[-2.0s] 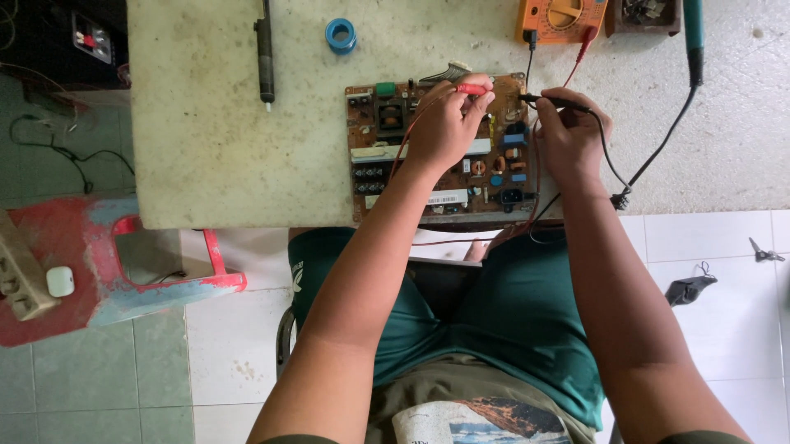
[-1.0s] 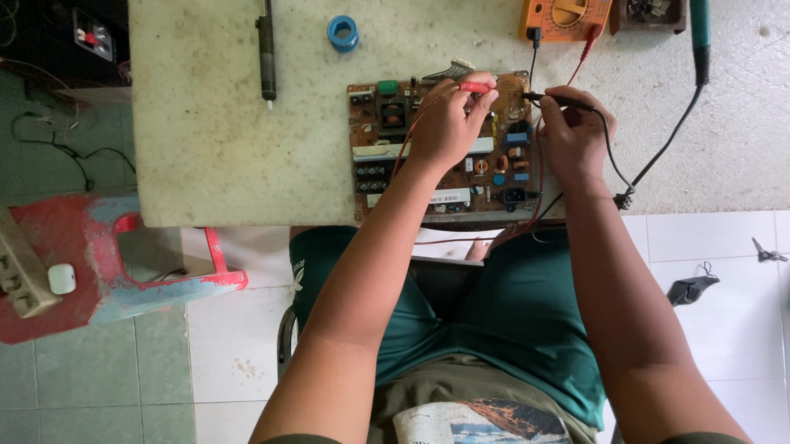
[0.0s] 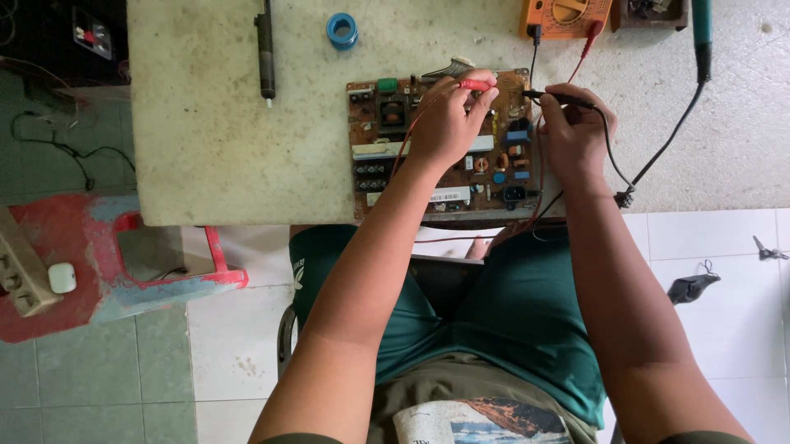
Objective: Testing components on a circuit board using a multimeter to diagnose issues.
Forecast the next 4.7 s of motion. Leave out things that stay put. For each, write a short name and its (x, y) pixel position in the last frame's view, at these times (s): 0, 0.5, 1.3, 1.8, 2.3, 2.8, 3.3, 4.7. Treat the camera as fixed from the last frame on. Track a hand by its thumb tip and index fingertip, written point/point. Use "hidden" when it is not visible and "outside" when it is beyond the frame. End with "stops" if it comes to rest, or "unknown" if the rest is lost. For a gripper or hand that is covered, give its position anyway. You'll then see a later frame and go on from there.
black multimeter probe: (557, 97) (557, 98) (557, 97) (558, 97) (557, 98) (558, 97) (579, 100) (571, 100)
right hand: (545, 97)/(544, 94) (545, 97)/(543, 94) (546, 97)/(546, 94) (545, 97)/(545, 94) (546, 97)/(545, 95) (545, 97)/(545, 95) (570, 94)/(571, 97) (561, 93)/(559, 97)

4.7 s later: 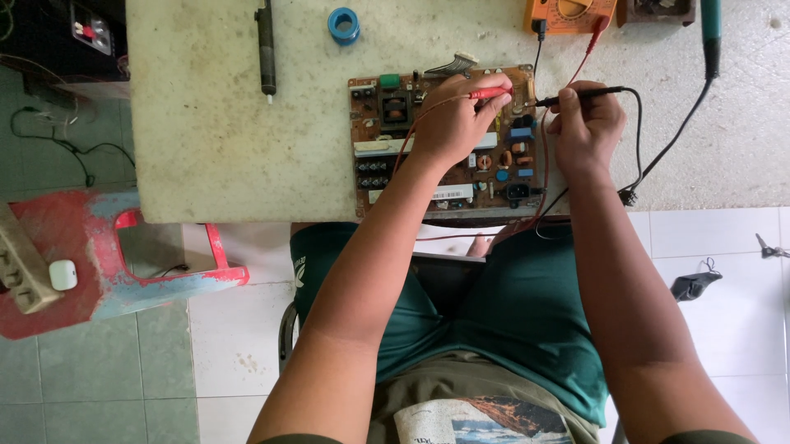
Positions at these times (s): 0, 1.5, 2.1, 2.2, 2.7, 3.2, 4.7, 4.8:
black multimeter probe: (576, 96) (581, 96) (559, 101) (559, 101) (559, 104) (559, 103) (558, 105) (563, 99)
right hand: (566, 89)/(564, 93) (568, 91)/(568, 90) (549, 97)/(547, 93) (550, 98)/(547, 95) (551, 99)/(548, 99) (551, 99)/(548, 99) (548, 99)/(548, 103) (554, 97)/(554, 99)

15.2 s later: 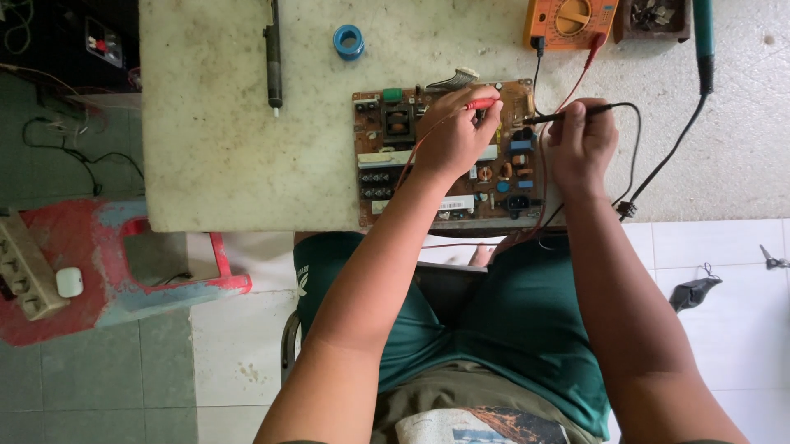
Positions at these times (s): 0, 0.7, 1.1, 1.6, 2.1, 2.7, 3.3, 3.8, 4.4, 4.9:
red multimeter probe: (481, 104) (481, 104) (409, 99) (402, 119) (414, 120) stops
black multimeter probe: (567, 115) (554, 114) (556, 115) (554, 115) (555, 114) (554, 115) (555, 115) (500, 122) (474, 149) (470, 151)
left hand: (497, 102)/(499, 99) (498, 104)/(496, 103) (438, 102)/(441, 107) (424, 123)/(424, 122) (435, 120)/(432, 121) (431, 123)/(429, 120) (435, 121)/(433, 120) (437, 121)/(434, 122) (433, 120)/(431, 123) (430, 118)/(427, 131)
right hand: (584, 102)/(565, 114) (561, 105)/(552, 115) (559, 105)/(552, 115) (561, 103)/(552, 115) (562, 103)/(553, 115) (562, 102)/(553, 114) (561, 106)/(553, 114) (486, 120)/(485, 115) (459, 134)/(459, 133) (457, 136)/(457, 136)

